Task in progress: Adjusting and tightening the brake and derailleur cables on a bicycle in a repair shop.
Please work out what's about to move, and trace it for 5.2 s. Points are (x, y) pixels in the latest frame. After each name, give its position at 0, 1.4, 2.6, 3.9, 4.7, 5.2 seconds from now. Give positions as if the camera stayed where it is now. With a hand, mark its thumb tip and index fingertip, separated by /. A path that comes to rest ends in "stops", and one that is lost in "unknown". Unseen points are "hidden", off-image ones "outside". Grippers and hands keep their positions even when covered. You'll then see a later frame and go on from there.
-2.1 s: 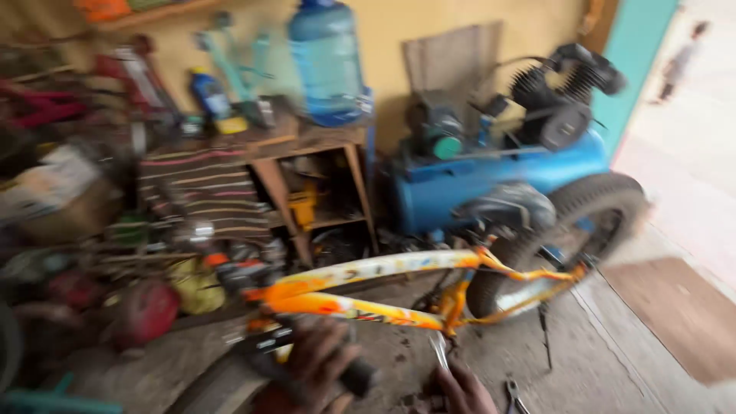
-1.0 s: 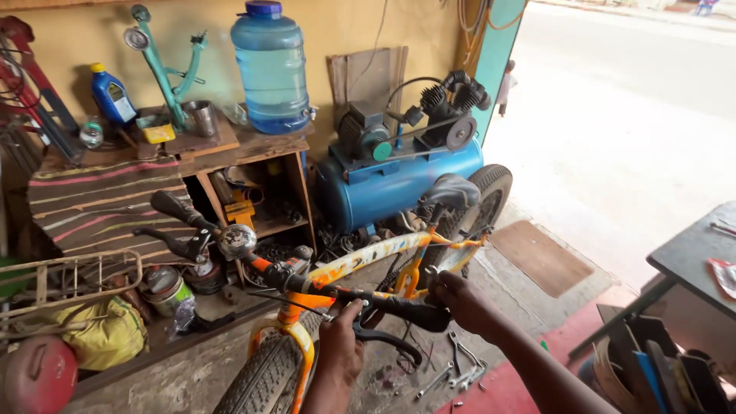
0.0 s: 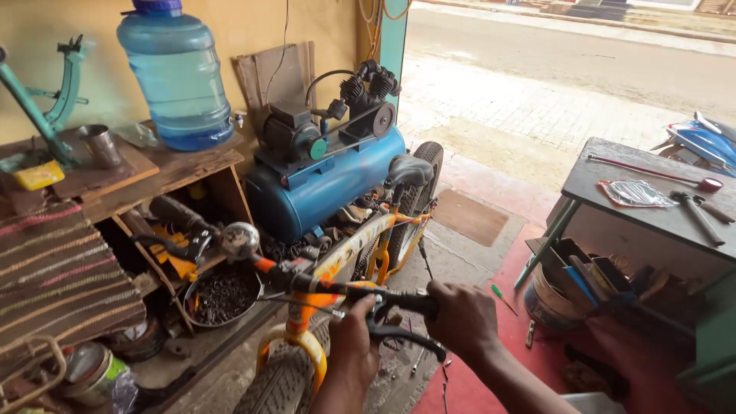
orange and white fat-tire bicycle: (359, 253) (375, 256) (383, 291) (383, 279) stops
small silver open-end wrench: hidden (432, 285) (395, 396) hidden (382, 382) (381, 383)
left hand: (370, 298)/(371, 290) (411, 355)/(400, 262) (394, 379)/(397, 302) (413, 319)/(396, 322) (400, 329)/(402, 323) (402, 329)/(398, 317)
right hand: (429, 303)/(434, 298) (422, 292)/(435, 296) (393, 384)/(386, 364) (373, 378)/(369, 382) (392, 339)/(381, 339) (391, 335)/(383, 339)

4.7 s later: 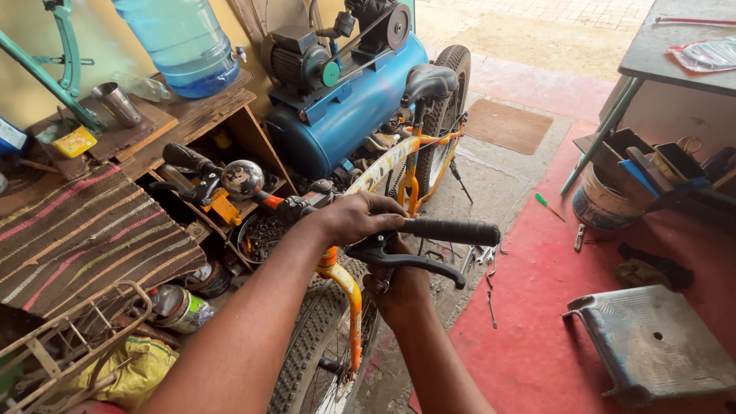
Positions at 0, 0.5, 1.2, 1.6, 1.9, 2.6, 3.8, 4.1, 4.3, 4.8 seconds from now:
small silver open-end wrench: (388, 276) (387, 278) (390, 287) (363, 313) (342, 290) (420, 266) (388, 248) (381, 246) (366, 303) (327, 277)
left hand: (401, 226)/(405, 221) (404, 225)/(402, 217) (396, 225)/(398, 220) (376, 224)/(381, 222) (379, 222)/(382, 220) (375, 231)/(383, 224) (381, 229)/(384, 227) stops
right hand: (396, 237)/(384, 238) (394, 234)/(386, 237) (403, 233)/(388, 240) (370, 282)/(360, 278) (357, 258)/(344, 254) (424, 269)/(415, 267) (380, 246)/(372, 252) (380, 247)/(373, 262) (374, 274)/(365, 273) (349, 265)/(351, 244)

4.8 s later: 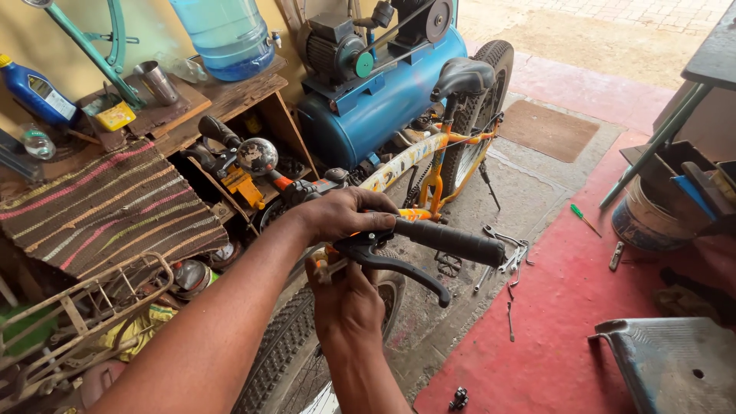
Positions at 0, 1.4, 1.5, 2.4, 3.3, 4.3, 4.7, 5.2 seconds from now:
small silver open-end wrench: (332, 269) hidden hidden (415, 211) (409, 278) hidden hidden hidden
left hand: (393, 223)/(397, 221) (396, 226)/(397, 220) (397, 225)/(398, 221) (401, 226)/(403, 220) (401, 222)/(404, 219) (406, 225)/(409, 221) (409, 231)/(406, 223) (413, 237)/(408, 224)
right hand: (356, 258)/(359, 237) (354, 262)/(334, 280) (370, 283)/(344, 297) (409, 214)/(412, 202) (422, 296)/(403, 303) (339, 232)/(332, 244) (369, 245)/(351, 241) (368, 247)/(351, 233)

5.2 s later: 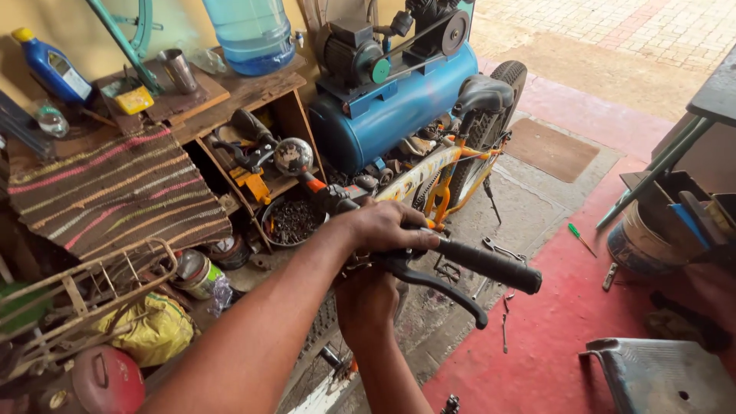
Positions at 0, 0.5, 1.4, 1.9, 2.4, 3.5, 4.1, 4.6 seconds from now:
small silver open-end wrench: hidden (434, 265) (395, 309) (353, 270) hidden (436, 300) (378, 293) (416, 308)
left hand: (436, 248)/(426, 233) (433, 238)/(425, 235) (425, 235)/(426, 230) (424, 239)/(425, 232) (429, 241)/(426, 234) (434, 240)/(426, 235) (433, 240)/(426, 235) (422, 238)/(414, 235)
right hand: (386, 253)/(369, 238) (463, 274)/(458, 268) (401, 297)/(405, 280) (361, 259)/(355, 254) (354, 248)/(370, 236) (439, 289)/(431, 269) (397, 274)/(392, 261) (419, 284)/(408, 276)

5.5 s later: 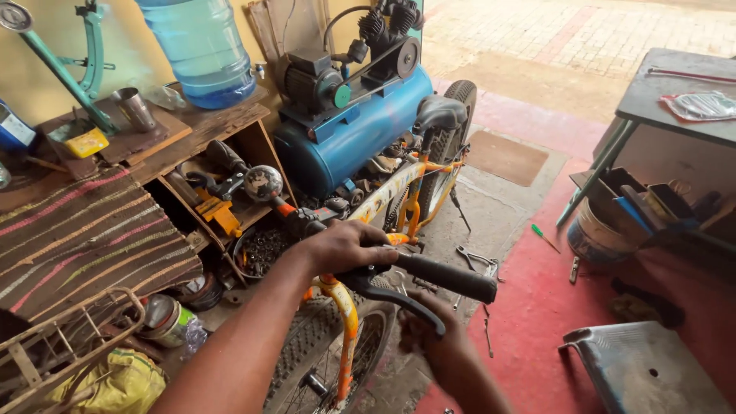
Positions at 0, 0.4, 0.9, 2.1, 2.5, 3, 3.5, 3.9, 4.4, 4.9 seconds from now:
right hand: (409, 314)/(400, 303) (358, 298)/(354, 290) (358, 293)/(347, 290) (338, 281)/(348, 268) (333, 273)/(353, 260) (356, 275)/(352, 254) (388, 304)/(390, 318) (369, 315)/(362, 310) (376, 268)/(361, 246) (363, 286)/(359, 262)

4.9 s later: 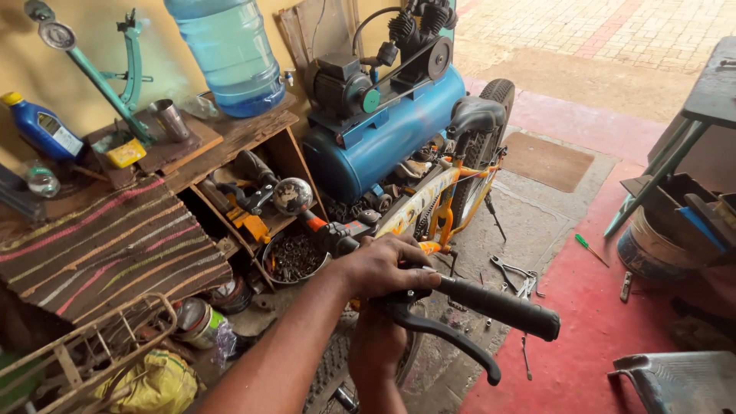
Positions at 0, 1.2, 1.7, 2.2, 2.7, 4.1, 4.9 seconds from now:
orange and white fat-tire bicycle: (417, 202) (416, 198) (420, 201) (427, 201) (422, 208) (430, 219) (446, 240)
small silver open-end wrench: hidden hidden hidden (389, 351) (374, 339) (421, 378) hidden
left hand: (437, 285)/(432, 273) (439, 279)/(433, 277) (436, 284)/(430, 272) (432, 280)/(427, 274) (432, 283)/(425, 276) (393, 284)/(391, 275) (392, 289)/(383, 301)
right hand: (395, 297)/(390, 270) (335, 370)/(323, 379) (419, 311)/(424, 344) (406, 334)/(399, 322) (390, 327)/(386, 310) (423, 395)/(419, 375) (413, 357)/(390, 364)

